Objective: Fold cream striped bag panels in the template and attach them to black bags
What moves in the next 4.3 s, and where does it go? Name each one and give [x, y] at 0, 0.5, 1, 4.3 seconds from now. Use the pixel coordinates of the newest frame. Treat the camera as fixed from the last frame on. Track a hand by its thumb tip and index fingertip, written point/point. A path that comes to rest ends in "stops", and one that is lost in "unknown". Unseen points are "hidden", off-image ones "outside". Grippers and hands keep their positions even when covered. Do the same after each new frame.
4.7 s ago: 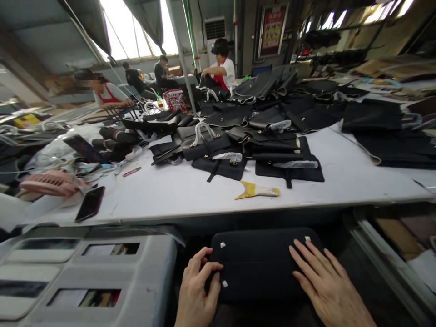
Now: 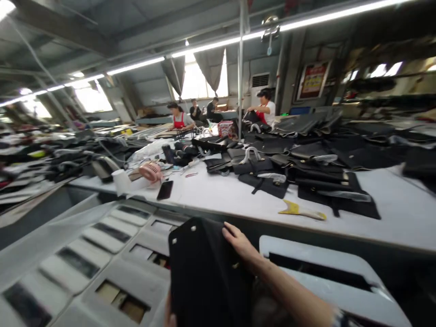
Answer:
black bag with metal feet: [208, 272] [229, 300] [237, 302] [206, 296]
right hand: [220, 230]/[219, 226] [242, 265]/[236, 250] [245, 256]/[242, 258] [230, 269]/[226, 285]

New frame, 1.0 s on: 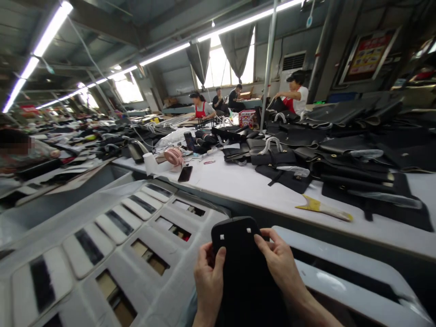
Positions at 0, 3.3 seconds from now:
black bag with metal feet: [244, 272] [217, 261]
left hand: [221, 249]/[217, 244] [199, 252]/[197, 261]
right hand: [255, 236]/[252, 238] [239, 245]/[235, 257]

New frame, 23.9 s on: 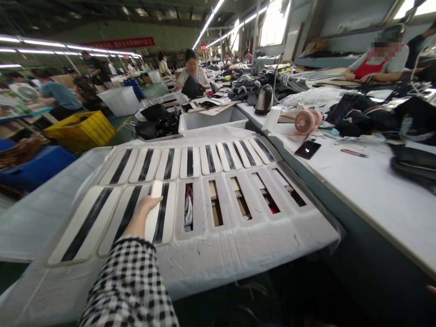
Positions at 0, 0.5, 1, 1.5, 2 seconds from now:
cream panel with black stripe: hidden [146, 204] [156, 135] outside hidden

